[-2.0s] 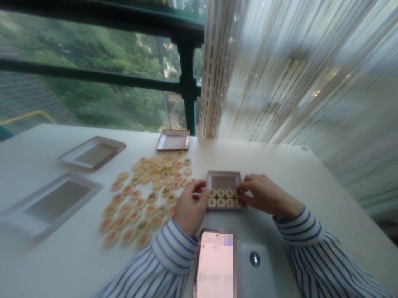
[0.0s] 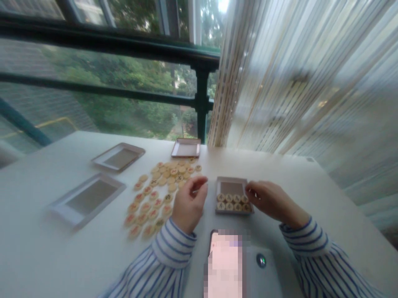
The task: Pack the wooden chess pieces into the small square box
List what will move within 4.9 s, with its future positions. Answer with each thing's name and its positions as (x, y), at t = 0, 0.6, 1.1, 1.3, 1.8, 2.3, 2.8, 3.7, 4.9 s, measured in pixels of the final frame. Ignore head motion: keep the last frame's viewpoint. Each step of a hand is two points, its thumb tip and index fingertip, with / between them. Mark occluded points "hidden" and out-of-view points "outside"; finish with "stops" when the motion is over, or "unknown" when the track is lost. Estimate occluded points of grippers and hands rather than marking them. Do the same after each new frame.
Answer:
round wooden chess piece: hidden hidden hidden hidden hidden (168, 184) (162, 180) (159, 178) hidden
left hand: (208, 186)/(207, 181) (177, 181)/(180, 178) (176, 187)/(181, 186) (174, 188)/(177, 186) (176, 188)/(173, 189) (170, 187)/(171, 184) (159, 183)/(163, 177) (156, 182)/(161, 179) (148, 179)/(151, 177)
right hand: (250, 193)/(248, 195) (237, 195)/(236, 196) (217, 190)/(217, 192) (213, 191)/(214, 193) (205, 192)/(204, 192) (202, 192)/(202, 193) (194, 189)/(196, 191) (159, 187)/(156, 182) (168, 190)/(170, 190)

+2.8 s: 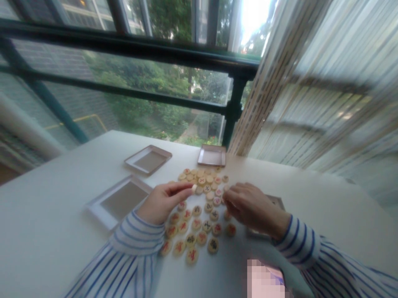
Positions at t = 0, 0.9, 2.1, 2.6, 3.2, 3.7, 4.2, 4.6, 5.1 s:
round wooden chess piece: (195, 189) (193, 187) hidden hidden hidden (204, 187) (199, 192) stops
left hand: (193, 192)/(194, 185) (192, 192)/(192, 188) (180, 185)/(181, 183) (184, 188)/(185, 185) (186, 189)/(188, 186) (196, 197)/(196, 186) (200, 199)/(200, 187) (200, 200)/(201, 190) (200, 201)/(202, 192)
right hand: (228, 204)/(229, 205) (195, 198)/(191, 192) (198, 200)/(198, 200) (211, 198)/(213, 195) (212, 196)/(213, 195) (206, 187)/(207, 189) (202, 190)/(202, 194) (207, 183)/(206, 188) (223, 174)/(221, 177)

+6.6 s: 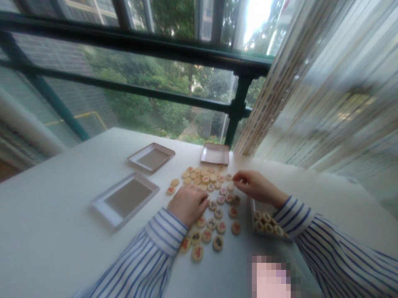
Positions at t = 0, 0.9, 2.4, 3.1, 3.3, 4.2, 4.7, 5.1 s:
round wooden chess piece: (231, 187) (231, 187) (228, 181) (238, 185) (245, 188) (282, 203) (288, 206) (292, 204)
left hand: (209, 199)/(209, 199) (206, 194)/(208, 191) (211, 194)/(213, 188) (213, 194)/(212, 185) (220, 199)/(220, 189) (255, 212)/(256, 200) (271, 213)/(272, 202) (274, 213)/(276, 200)
right hand: (236, 184)/(233, 184) (232, 189)/(231, 189) (231, 182)/(224, 176) (240, 186)/(232, 182) (246, 189)/(238, 184) (279, 202)/(267, 196) (287, 204)/(275, 198) (290, 204)/(278, 197)

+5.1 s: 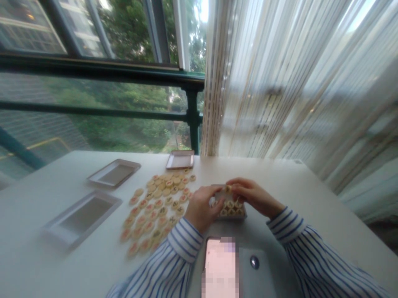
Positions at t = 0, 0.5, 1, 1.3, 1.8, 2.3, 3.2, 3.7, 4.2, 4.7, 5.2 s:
round wooden chess piece: (229, 189) (226, 191) (224, 194) (224, 194) (224, 194) (221, 194) (222, 193) (235, 189) (237, 193) stops
left hand: (222, 200)/(224, 189) (224, 201)/(223, 191) (224, 203)/(222, 192) (223, 202)/(222, 192) (222, 203)/(221, 192) (218, 197)/(219, 194) (218, 199)/(218, 196) (217, 201)/(217, 199) stops
right hand: (231, 189)/(226, 187) (229, 192)/(224, 189) (228, 195)/(223, 192) (227, 196)/(223, 193) (226, 195)/(223, 194) (225, 196)/(222, 195) (225, 202)/(221, 195) (238, 194)/(235, 193) (238, 197)/(238, 196) stops

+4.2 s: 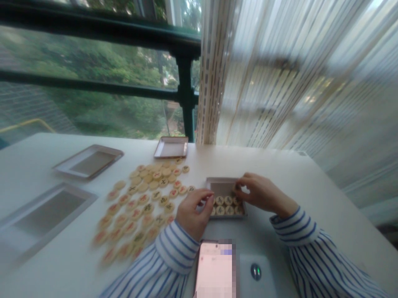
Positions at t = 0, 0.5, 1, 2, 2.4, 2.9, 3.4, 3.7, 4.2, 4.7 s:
left hand: (212, 199)/(214, 195) (211, 199)/(213, 196) (211, 199)/(213, 196) (212, 200)/(213, 197) (212, 200)/(214, 197) (212, 200)/(214, 197) (212, 200)/(214, 197) (212, 200)/(214, 197) (211, 199)/(213, 196) (194, 186)/(195, 182)
right hand: (237, 192)/(237, 191) (236, 193)/(237, 191) (237, 194)/(235, 191) (239, 190)/(234, 190) (240, 191)/(235, 192) (237, 189)/(234, 188) (234, 192)/(235, 191) (234, 192)/(235, 191) (243, 184)/(242, 185) (243, 182)/(244, 185)

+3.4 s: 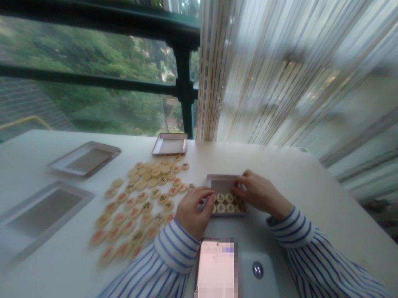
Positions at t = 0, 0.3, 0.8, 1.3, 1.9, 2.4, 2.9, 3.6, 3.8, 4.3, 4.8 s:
left hand: (212, 198)/(215, 195) (212, 198)/(215, 194) (212, 197)/(214, 194) (194, 184)/(195, 179) (153, 197)/(156, 190) (122, 239)/(128, 222) (123, 233)/(129, 217) (155, 202)/(163, 193) (159, 203)/(167, 194) stops
right hand: (235, 189)/(236, 188) (235, 189)/(235, 188) (244, 181)/(243, 183) (244, 179)/(245, 182) (232, 194)/(231, 196) (217, 206)/(216, 208) (209, 210)/(209, 211) (203, 206)/(201, 205) (199, 205)/(198, 204) (183, 207)/(185, 207) (184, 207)/(185, 207)

